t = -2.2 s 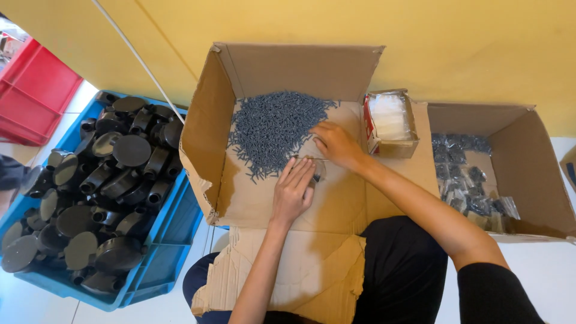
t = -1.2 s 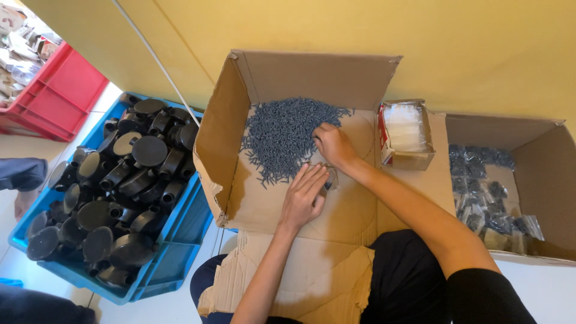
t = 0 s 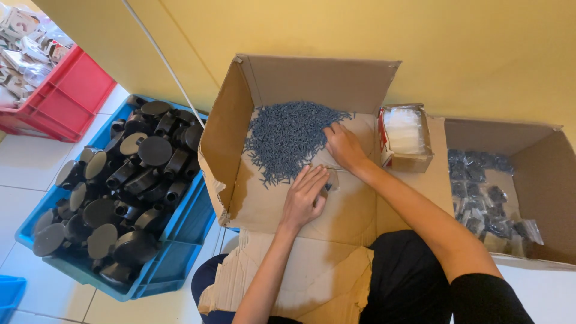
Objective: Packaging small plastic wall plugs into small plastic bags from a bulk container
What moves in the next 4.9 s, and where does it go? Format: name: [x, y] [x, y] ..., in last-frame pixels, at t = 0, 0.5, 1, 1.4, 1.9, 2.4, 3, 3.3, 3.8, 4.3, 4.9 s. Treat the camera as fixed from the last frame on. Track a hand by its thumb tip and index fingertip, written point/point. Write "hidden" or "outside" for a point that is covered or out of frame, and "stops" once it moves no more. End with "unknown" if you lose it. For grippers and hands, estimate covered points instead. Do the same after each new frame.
bunch of gray wall plugs: [328, 132] [333, 132] [335, 132] [347, 139] [344, 167] [337, 175] [333, 175] [333, 181] hidden hidden hidden
right hand: [329, 142]/[328, 136] [333, 140]/[333, 137] [334, 140]/[333, 133] [341, 145]/[333, 139] [339, 184]/[336, 177] [336, 188]/[333, 183] [334, 180]/[331, 177] [337, 184]/[343, 183] [334, 202]/[342, 194] stops

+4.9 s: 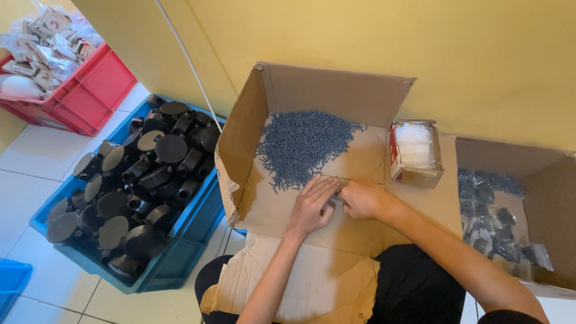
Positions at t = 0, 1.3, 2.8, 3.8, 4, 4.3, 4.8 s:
bunch of gray wall plugs: hidden hidden [340, 144] [345, 152] [346, 153] [349, 160] [351, 162]
right hand: [344, 208]/[350, 202] [343, 208]/[349, 203] [348, 156]/[336, 145] [345, 163]/[351, 163] [345, 168]/[349, 160] [350, 170]/[352, 168] [354, 172]/[354, 171]

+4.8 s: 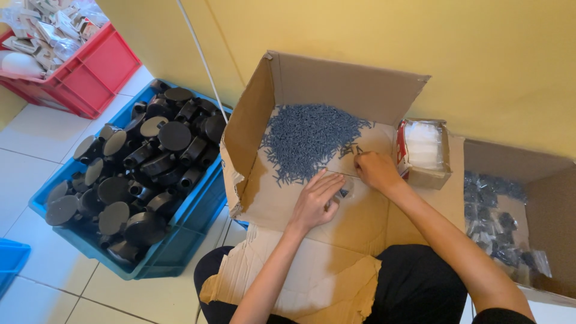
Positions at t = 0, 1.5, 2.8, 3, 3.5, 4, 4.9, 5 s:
bunch of gray wall plugs: [357, 158] [356, 157] [355, 188] [355, 185] [346, 192] [345, 195] hidden hidden
right hand: [359, 169]/[360, 168] [361, 166]/[361, 170] [351, 194]/[347, 193] [350, 189]/[345, 190] [347, 200]/[346, 199] [340, 207]/[345, 202] [348, 196]/[351, 198] [354, 197]/[354, 196]

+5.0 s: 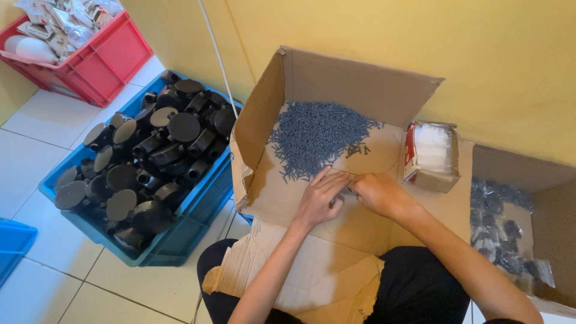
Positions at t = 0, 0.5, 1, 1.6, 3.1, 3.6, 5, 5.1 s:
bunch of gray wall plugs: [357, 149] [357, 149] [356, 148] [356, 151] [352, 182] [348, 192] hidden hidden
right hand: [360, 196]/[360, 196] [350, 178]/[354, 180] [358, 157]/[356, 148] [358, 158]/[358, 157] [354, 184]/[354, 182] [348, 201]/[356, 196] [361, 151]/[356, 145] [359, 152]/[355, 145]

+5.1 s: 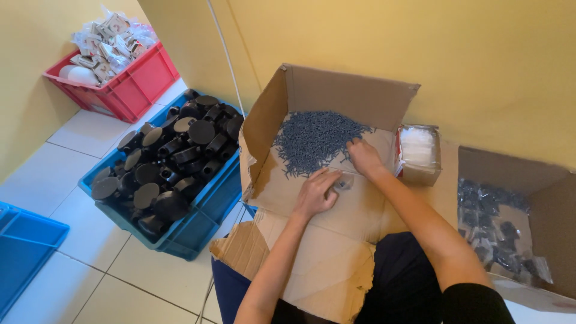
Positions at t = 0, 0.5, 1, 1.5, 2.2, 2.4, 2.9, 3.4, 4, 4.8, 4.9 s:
bunch of gray wall plugs: [351, 144] [356, 149] [357, 154] [359, 152] [349, 166] [349, 170] [344, 174] [343, 179] hidden hidden hidden
right hand: [354, 152]/[351, 147] [360, 154]/[358, 151] [361, 158]/[356, 157] [356, 154]/[351, 150] [345, 171]/[343, 168] [345, 174]/[344, 173] [343, 175]/[341, 176] [347, 182]/[346, 182] [344, 159]/[342, 160] [346, 155]/[344, 155] [348, 155]/[345, 154]

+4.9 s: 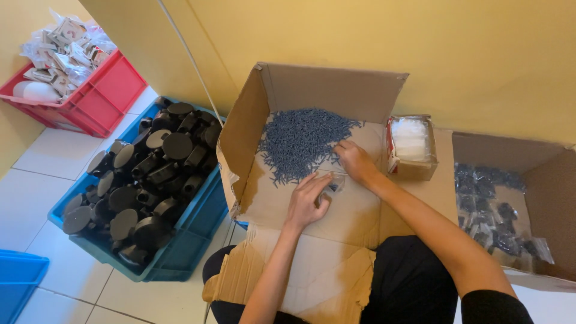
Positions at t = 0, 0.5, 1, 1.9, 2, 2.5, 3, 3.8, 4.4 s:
bunch of gray wall plugs: [336, 148] [340, 147] [347, 154] [337, 168] [337, 171] [336, 177] [334, 183] hidden hidden
right hand: [339, 156]/[335, 155] [346, 157]/[340, 153] [339, 157]/[334, 153] [329, 177]/[327, 175] [332, 178]/[330, 178] [332, 181]/[332, 182] [334, 188]/[331, 188] [337, 198]/[332, 190] [337, 159]/[327, 153]

